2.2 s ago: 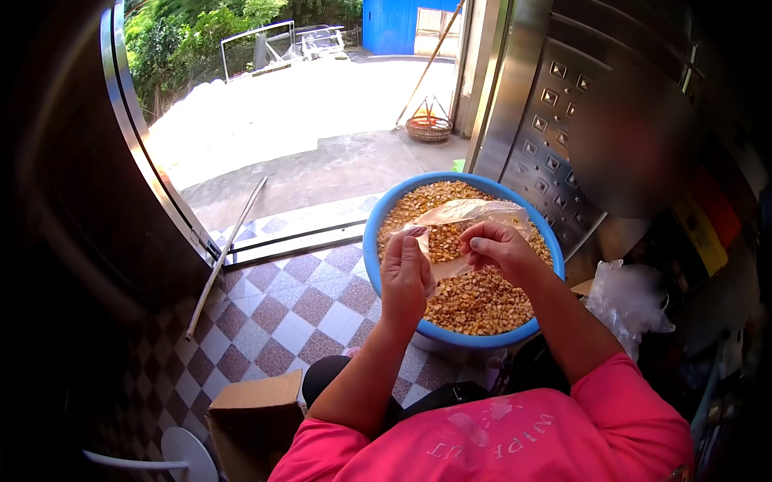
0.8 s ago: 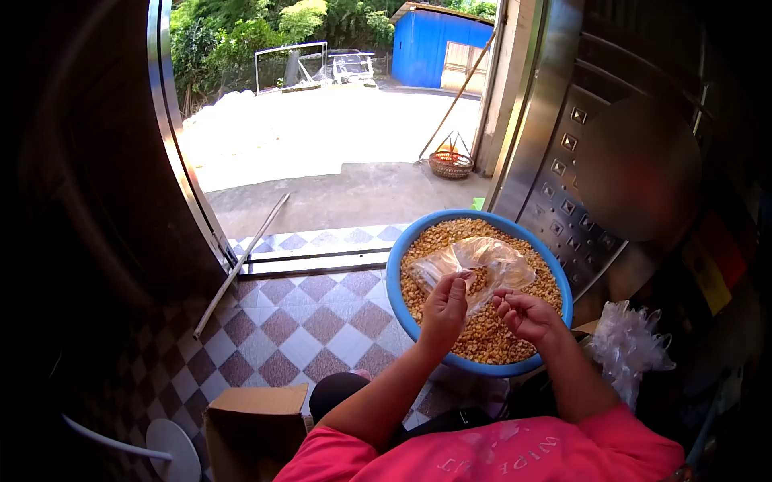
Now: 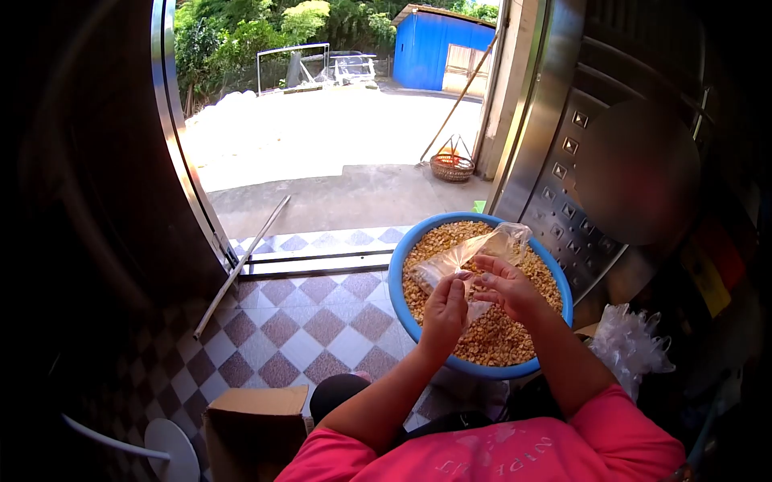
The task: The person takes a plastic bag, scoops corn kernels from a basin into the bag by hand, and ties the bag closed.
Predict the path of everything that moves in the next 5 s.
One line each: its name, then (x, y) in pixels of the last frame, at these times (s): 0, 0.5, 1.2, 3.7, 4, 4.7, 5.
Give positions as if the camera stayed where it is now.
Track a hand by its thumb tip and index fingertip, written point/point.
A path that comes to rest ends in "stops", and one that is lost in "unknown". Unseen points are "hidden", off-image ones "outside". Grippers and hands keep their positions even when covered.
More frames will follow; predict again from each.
right hand: (485, 274)/(478, 263) (498, 335)/(497, 318) (500, 326)/(494, 324) unknown

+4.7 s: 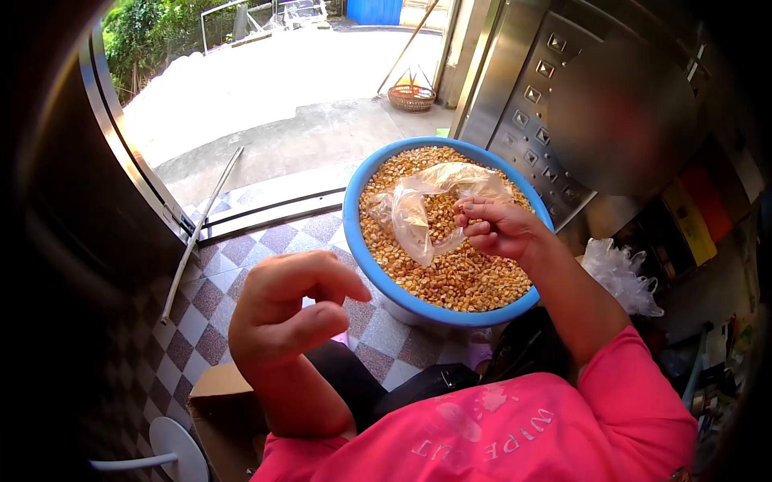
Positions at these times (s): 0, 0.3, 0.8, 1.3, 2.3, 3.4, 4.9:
clear plastic bag: (437, 207) (437, 207) (432, 198) (447, 203) stops
left hand: (346, 312)/(356, 301) (424, 223)/(395, 228) (374, 195)/(383, 206) (390, 199)/(398, 193) (403, 207)/(407, 193) (400, 207)/(403, 189) (409, 213)/(412, 195)
right hand: (467, 207)/(459, 207) (441, 192)/(434, 193) (449, 183)/(439, 169) (470, 267)/(466, 247) (466, 212)/(452, 212) (478, 249)/(469, 245) (479, 213)/(466, 210)

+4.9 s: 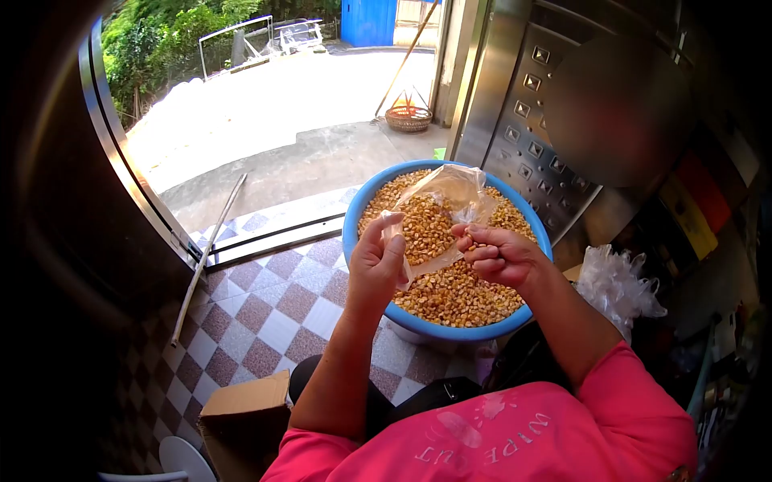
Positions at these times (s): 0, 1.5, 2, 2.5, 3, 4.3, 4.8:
right hand: (468, 232)/(456, 231) (485, 300)/(482, 279) (469, 288)/(468, 276) (475, 254)/(467, 263) (446, 190)/(439, 193) (521, 266)/(527, 255) (492, 277)/(494, 265)

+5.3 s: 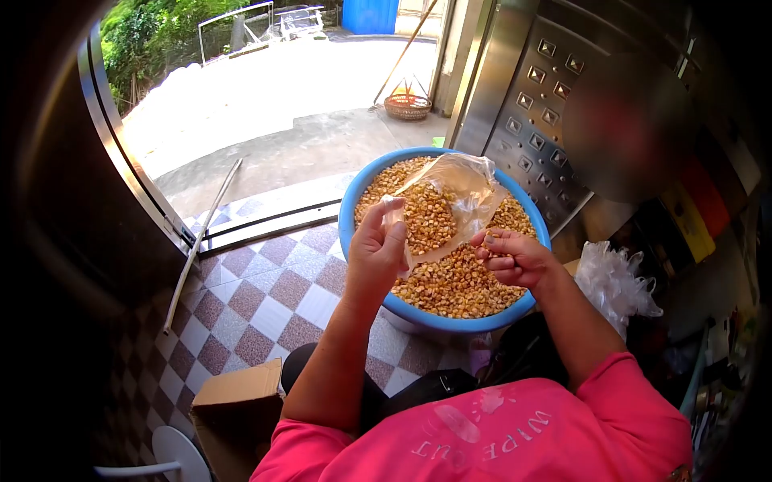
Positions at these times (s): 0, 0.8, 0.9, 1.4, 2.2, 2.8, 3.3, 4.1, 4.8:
clear plastic bag: (442, 207) (424, 212) (425, 213) (440, 210) (442, 207) (437, 200) (418, 209) (438, 209) (433, 206)
left hand: (402, 223)/(403, 206) (393, 222)/(394, 202) (395, 222)/(396, 203) (399, 222)/(400, 202) (400, 223)/(401, 204) (395, 222)/(394, 205) (374, 221)/(373, 199) (395, 226)/(395, 206) (398, 228)/(396, 204)
right hand: (488, 242)/(476, 242) (439, 164)/(430, 165) (438, 171)/(431, 168) (485, 276)/(483, 269) (473, 284)/(470, 272) (451, 204)/(435, 200) (428, 181)/(414, 172) (488, 270)/(490, 249) (478, 271)/(470, 267)

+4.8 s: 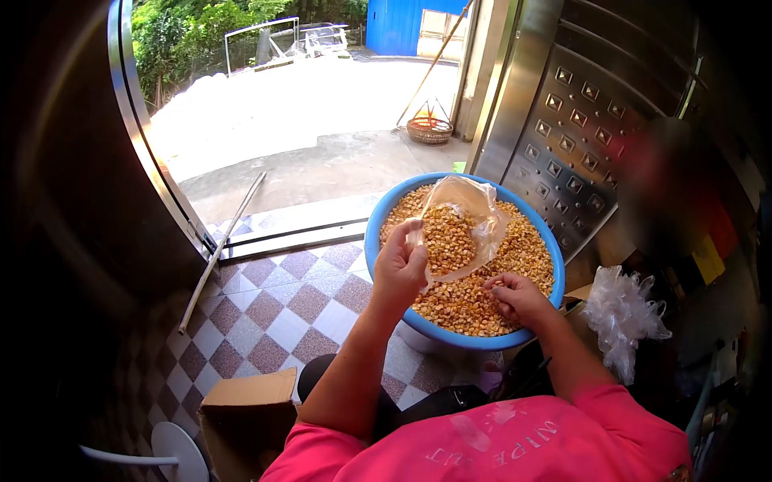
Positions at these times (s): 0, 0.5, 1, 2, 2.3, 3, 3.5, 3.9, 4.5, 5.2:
clear plastic bag: (456, 229) (452, 220) (451, 227) (456, 217) (480, 199) (508, 261) (519, 290) (508, 291) (503, 295) (503, 305)
left hand: (423, 248)/(422, 226) (432, 254)/(431, 232) (432, 254)/(431, 230) (416, 190)/(421, 195) (425, 123)/(425, 128) (457, 199)/(448, 165) (535, 257)/(523, 233) (520, 238)/(516, 252) (511, 238)/(513, 247) (510, 244)/(514, 242)
right hand: (494, 291)/(488, 288) (486, 248)/(470, 240) (474, 238)/(464, 220) (512, 151)/(506, 157) (543, 124)/(537, 127) (565, 189)/(561, 197) (533, 232)/(535, 227) (523, 244)/(519, 239) (527, 276)/(525, 273) (509, 285)/(511, 284)

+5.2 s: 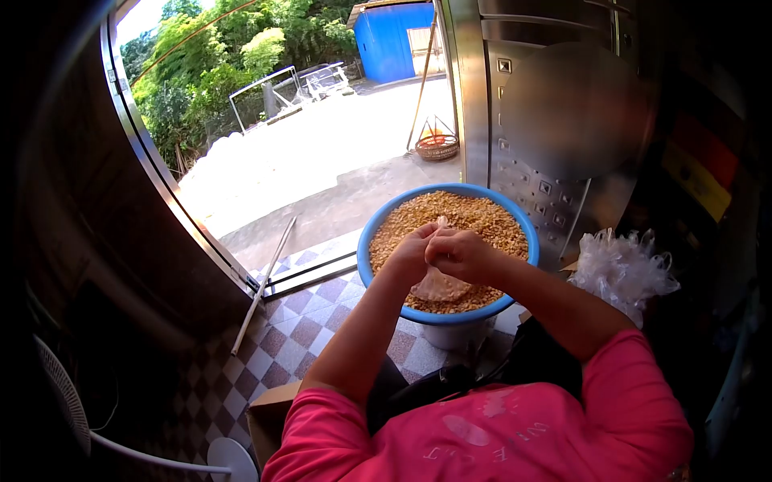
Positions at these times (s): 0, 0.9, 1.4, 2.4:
left hand: (444, 231)/(449, 229) (450, 247)/(455, 237) stops
right hand: (435, 261)/(434, 260) (449, 249)/(439, 244) (454, 250)/(453, 245) (455, 244)/(454, 251)

